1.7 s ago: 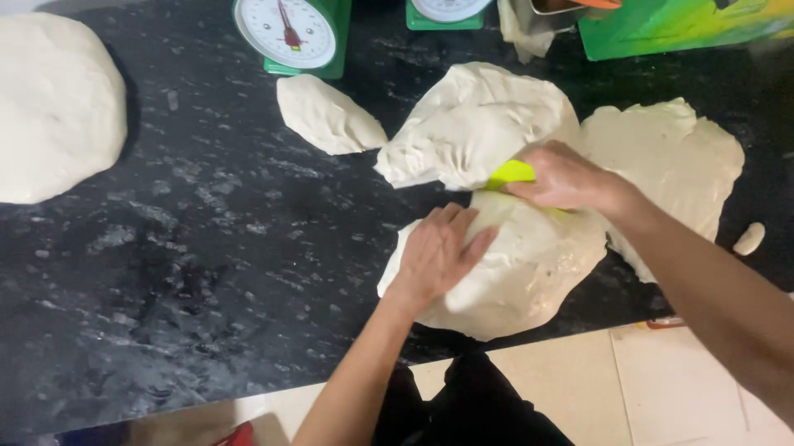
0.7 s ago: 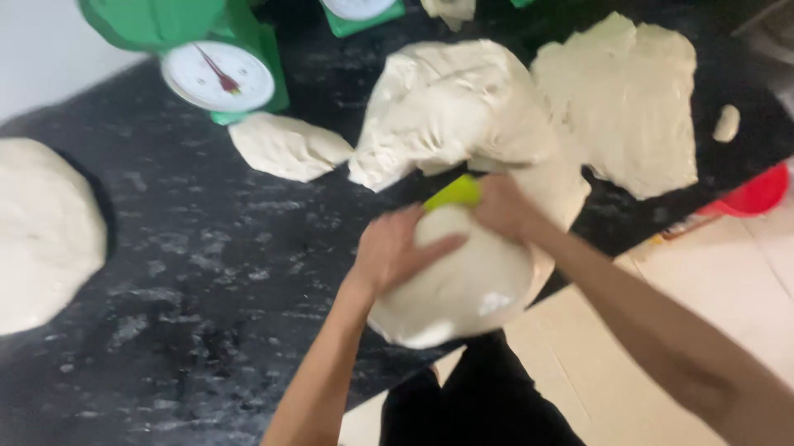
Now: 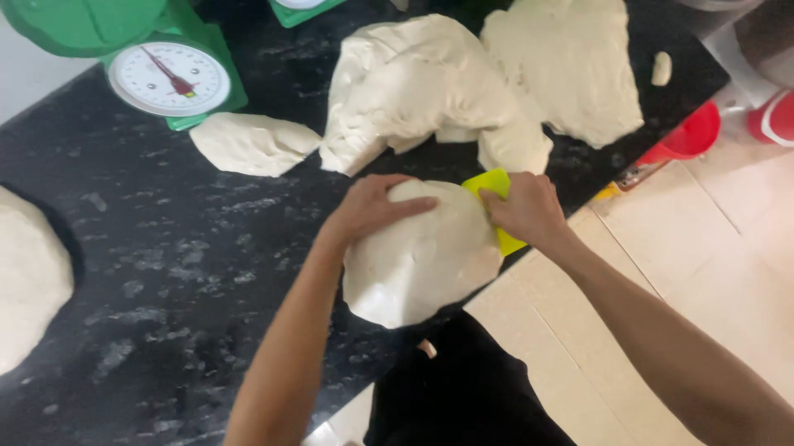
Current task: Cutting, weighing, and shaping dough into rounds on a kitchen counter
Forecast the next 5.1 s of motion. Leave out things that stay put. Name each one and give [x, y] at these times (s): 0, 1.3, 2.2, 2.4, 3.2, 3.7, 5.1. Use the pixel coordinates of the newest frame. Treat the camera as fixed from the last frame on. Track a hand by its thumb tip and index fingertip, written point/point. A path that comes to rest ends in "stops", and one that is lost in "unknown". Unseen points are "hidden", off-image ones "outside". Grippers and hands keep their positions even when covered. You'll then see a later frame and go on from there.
yellow-green dough scraper: [495, 206] [365, 235] [380, 234] [442, 196] [417, 223] stops
round dough portion: [419, 251] [337, 329] [305, 325] [307, 321] [269, 278] outside outside
left hand: [435, 204]/[420, 184] [343, 270]/[334, 259] [239, 329]/[252, 311] [224, 340]/[191, 312] [206, 278]/[172, 226] outside outside
right hand: [485, 193]/[503, 194] [364, 241]/[380, 237] [386, 235]/[394, 228] [434, 173]/[469, 163] [311, 233]/[330, 187] outside outside

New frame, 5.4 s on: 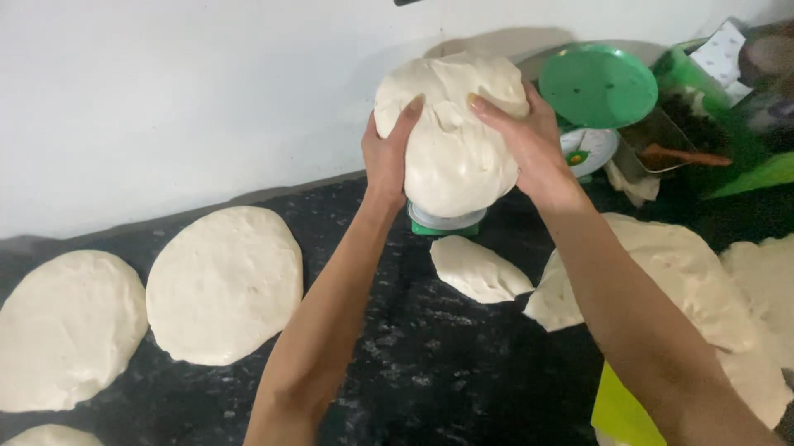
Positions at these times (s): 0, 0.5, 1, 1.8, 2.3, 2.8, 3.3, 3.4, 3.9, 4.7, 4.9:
yellow-green dough scraper: [620, 409] [620, 409] [620, 409] [532, 389] [477, 377] [614, 370] [631, 399] stops
round dough portion: [455, 131] [477, 196] outside [414, 432] [413, 423] [413, 431] [415, 429] [417, 430] [419, 436] outside outside
tiny dough scrap: hidden hidden hidden hidden [462, 368] [522, 357] stops
left hand: [419, 102]/[408, 89] [455, 199]/[380, 140] outside [480, 404]/[472, 370] [477, 397]/[466, 364] [431, 362]/[421, 326] [371, 406]/[345, 386] [375, 401]/[357, 386] outside/[327, 427] outside outside
right hand: [476, 99]/[486, 74] [535, 185]/[515, 144] [379, 369]/[370, 300] [530, 395]/[553, 380] [481, 395]/[497, 393] [604, 361]/[632, 360] [447, 403]/[469, 344] [436, 390]/[454, 337] [473, 433]/[499, 363] outside/[258, 444] outside

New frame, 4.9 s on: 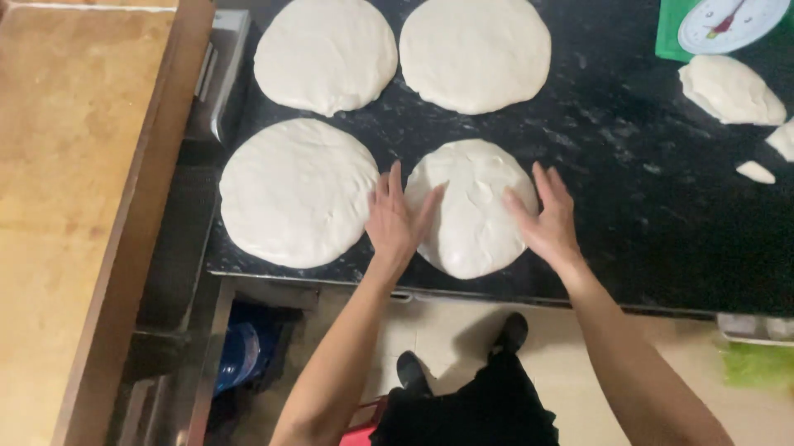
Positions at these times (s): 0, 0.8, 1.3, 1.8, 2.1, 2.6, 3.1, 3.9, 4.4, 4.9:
round dough portion: [471, 208] [468, 189] [465, 187] [467, 185] [469, 182] [461, 178] [465, 190] [468, 195] [478, 197] [477, 188]
left hand: [435, 179]/[395, 157] [472, 158]/[457, 131] [447, 136]/[428, 115] [513, 134]/[489, 108] [496, 99]/[482, 88] [451, 122]/[447, 99] [428, 184]/[420, 150] [528, 233]/[517, 191] [524, 166]/[509, 132] [512, 112]/[507, 99]
right hand: [511, 186]/[539, 159] [474, 168]/[479, 133] [437, 146]/[436, 115] [477, 163]/[474, 127] [490, 135]/[483, 108] [449, 120]/[450, 98] [432, 163]/[442, 131] [514, 173]/[522, 143] [495, 172]/[513, 130] [509, 149]/[515, 117]

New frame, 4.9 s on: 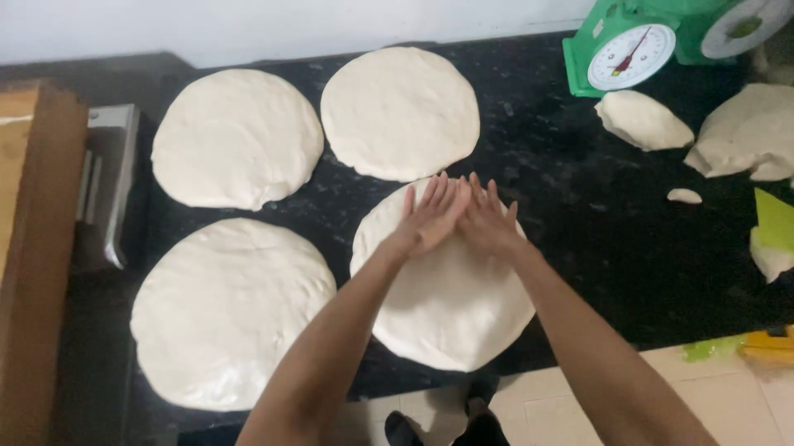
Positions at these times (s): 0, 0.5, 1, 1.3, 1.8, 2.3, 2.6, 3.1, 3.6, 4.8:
round dough portion: [443, 274] [447, 272] [452, 270] [454, 260] [443, 270] [438, 268] [434, 263] [442, 261] [444, 268] [389, 260]
left hand: [467, 202]/[456, 180] [423, 202]/[413, 173] [401, 249]/[374, 216] [412, 303]/[374, 273] [465, 301]/[433, 263] [512, 299]/[479, 257] [491, 281]/[471, 249] [506, 285]/[480, 246] [492, 337]/[479, 293] [472, 196]/[452, 170]
right hand: [465, 221]/[464, 188] [421, 199]/[424, 171] [382, 210]/[385, 179] [343, 232]/[343, 199] [385, 211]/[382, 178] [432, 204]/[425, 174] [439, 196]/[432, 169] [484, 229]/[486, 197] [489, 311]/[498, 273] [727, 209]/[760, 192]

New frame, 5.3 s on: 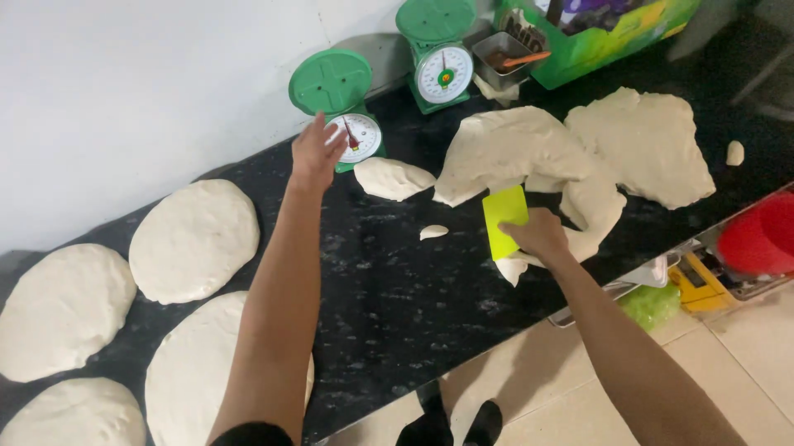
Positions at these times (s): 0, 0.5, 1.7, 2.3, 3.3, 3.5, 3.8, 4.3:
yellow-green dough scraper: [506, 222] [448, 178] [446, 223] [611, 236] [692, 168] [761, 153] [776, 139] [581, 81]
small oval dough lump: [392, 178] [392, 178] [424, 221] [516, 256] [604, 99] [675, 39] [659, 70] [655, 66]
curved dough strip: [558, 251] [558, 251] [558, 251] [572, 257] [618, 121] [679, 68] hidden hidden
green scale with red needle: [342, 114] [348, 92] [344, 101] stops
left hand: [329, 123]/[319, 118] [331, 93]/[322, 96] [436, 220]/[415, 201] [523, 257]/[495, 235] [620, 62]/[580, 88] [700, 5]/[641, 30] [678, 55]/[618, 58] [472, 138]/[457, 133]
right hand: [495, 226]/[521, 216] [446, 175]/[467, 162] [440, 237]/[448, 226] [619, 235]/[631, 231] [689, 155]/[693, 159] [760, 140]/[761, 150] [772, 127]/[776, 143] [588, 81]/[593, 73]

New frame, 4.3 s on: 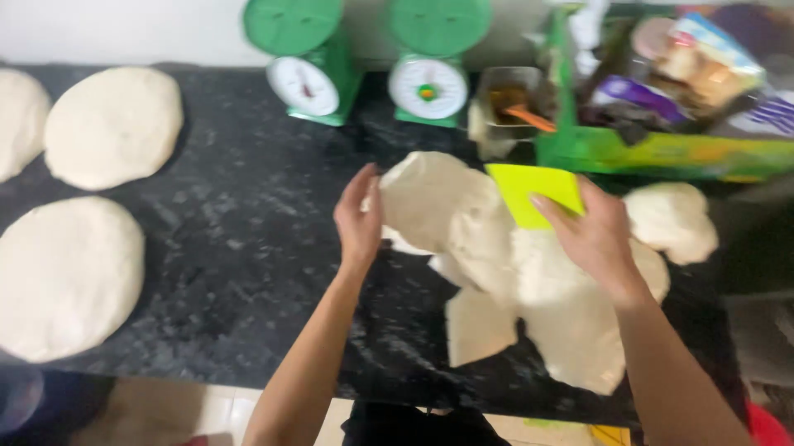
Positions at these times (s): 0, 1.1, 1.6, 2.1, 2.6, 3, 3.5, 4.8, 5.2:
yellow-green dough scraper: [536, 195] [451, 112] [410, 192] [492, 179] [531, 191] [517, 236] [521, 246] [404, 321] [384, 209]
large irregular dough piece: [447, 213] [435, 203] [441, 241] [447, 243] [420, 241] [423, 258] [384, 243] [340, 217] [339, 191]
left hand: [381, 187]/[376, 170] [382, 185]/[377, 161] [403, 225]/[386, 200] [442, 199]/[448, 178] [410, 216]/[419, 164] [457, 220]/[475, 214] [415, 213]/[439, 182] [326, 167]/[341, 150] [320, 145]/[334, 152]
right hand: [537, 201]/[553, 194] [448, 119]/[460, 102] [416, 199]/[411, 200] [489, 180]/[497, 173] [522, 189]/[538, 203] [509, 237]/[530, 249] [512, 237]/[521, 256] [405, 304]/[416, 327] [369, 205]/[378, 213]

